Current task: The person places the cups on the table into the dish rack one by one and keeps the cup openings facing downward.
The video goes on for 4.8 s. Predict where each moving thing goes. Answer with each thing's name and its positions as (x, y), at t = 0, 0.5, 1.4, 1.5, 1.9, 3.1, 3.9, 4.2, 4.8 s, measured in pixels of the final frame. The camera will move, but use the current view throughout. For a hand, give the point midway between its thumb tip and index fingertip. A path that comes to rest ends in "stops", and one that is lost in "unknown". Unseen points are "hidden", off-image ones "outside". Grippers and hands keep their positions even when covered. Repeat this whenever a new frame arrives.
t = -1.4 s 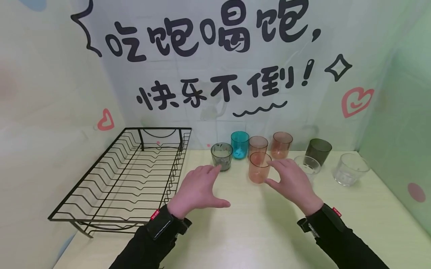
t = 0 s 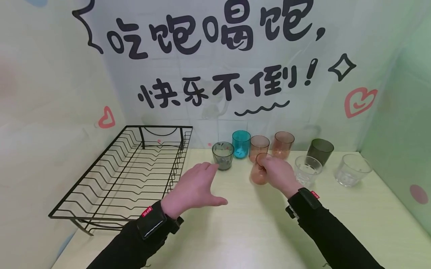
translucent pink cup: (260, 170) (258, 165) (256, 154) (256, 154) (255, 150) (247, 151) (246, 152) (242, 152) (230, 150)
left hand: (219, 183) (224, 174) (228, 160) (230, 160) (235, 156) (238, 153) (238, 153) (234, 152) (223, 150)
right hand: (257, 167) (260, 165) (264, 156) (264, 155) (264, 153) (259, 153) (258, 154) (261, 153) (259, 158)

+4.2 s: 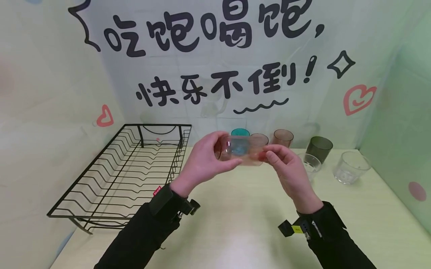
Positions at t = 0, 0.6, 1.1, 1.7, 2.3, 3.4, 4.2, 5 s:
translucent pink cup: (240, 150) (229, 148) (216, 146) (204, 144) (179, 140) (148, 139) (143, 133) (146, 133)
left hand: (232, 150) (222, 149) (210, 148) (197, 146) (174, 139) (153, 137) (145, 129) (151, 133)
right hand: (259, 151) (258, 156) (261, 158) (265, 164) (274, 168) (282, 174) (280, 179) (283, 179)

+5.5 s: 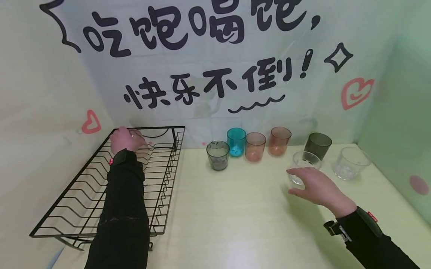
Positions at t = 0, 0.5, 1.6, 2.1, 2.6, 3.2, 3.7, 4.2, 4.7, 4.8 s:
left hand: (134, 137) (131, 135) (142, 136) (140, 137) (131, 136) (130, 137) (127, 135) (126, 139) stops

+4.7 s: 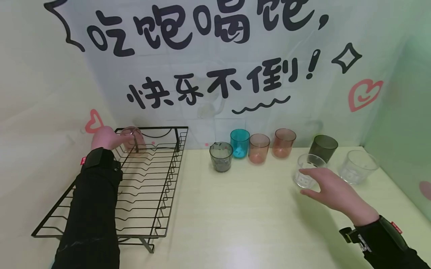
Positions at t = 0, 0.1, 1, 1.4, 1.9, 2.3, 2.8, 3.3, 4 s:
clear faceted glass: (310, 170) (310, 170) (310, 170) (310, 170) (310, 170) (310, 170) (307, 172) (306, 172) (296, 168)
left hand: (126, 139) (126, 139) (142, 145) (154, 144) (164, 148) (170, 150) (180, 155) (196, 157) (204, 159)
right hand: (294, 180) (295, 179) (298, 174) (299, 172) (299, 170) (299, 173) (300, 175) (302, 175) (295, 169)

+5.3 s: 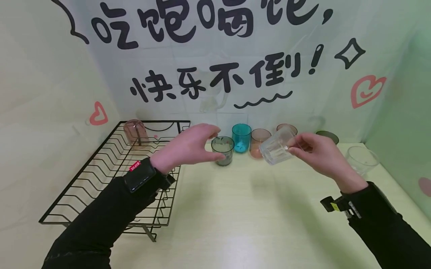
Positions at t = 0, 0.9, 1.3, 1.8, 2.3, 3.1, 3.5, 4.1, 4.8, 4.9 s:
clear faceted glass: (278, 146) (270, 143) (266, 143) (261, 141) (255, 140) (253, 137) (250, 137) (248, 139) (243, 139) (242, 138)
left hand: (219, 144) (229, 145) (235, 146) (241, 145) (244, 145) (242, 137) (241, 136) (240, 137) (234, 137) (233, 137)
right hand: (284, 149) (278, 147) (275, 146) (270, 146) (265, 145) (262, 142) (260, 144) (260, 145) (263, 142) (263, 142)

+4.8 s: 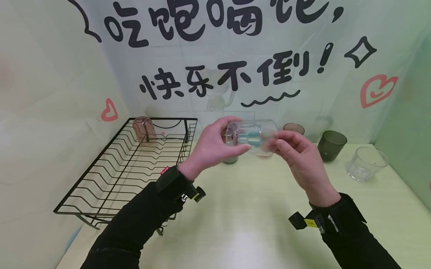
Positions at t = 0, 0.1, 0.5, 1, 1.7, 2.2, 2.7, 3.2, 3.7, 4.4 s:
clear faceted glass: (251, 136) (249, 135) (243, 134) (234, 132) (219, 129) (207, 130) (204, 130) (201, 128) (188, 127) (174, 127)
left hand: (241, 134) (240, 134) (235, 133) (227, 130) (211, 128) (202, 127) (200, 129) (196, 127) (184, 125) (170, 126)
right hand: (270, 139) (271, 140) (272, 143) (275, 149) (273, 157) (273, 163) (274, 166) (274, 171) (276, 175) (283, 176)

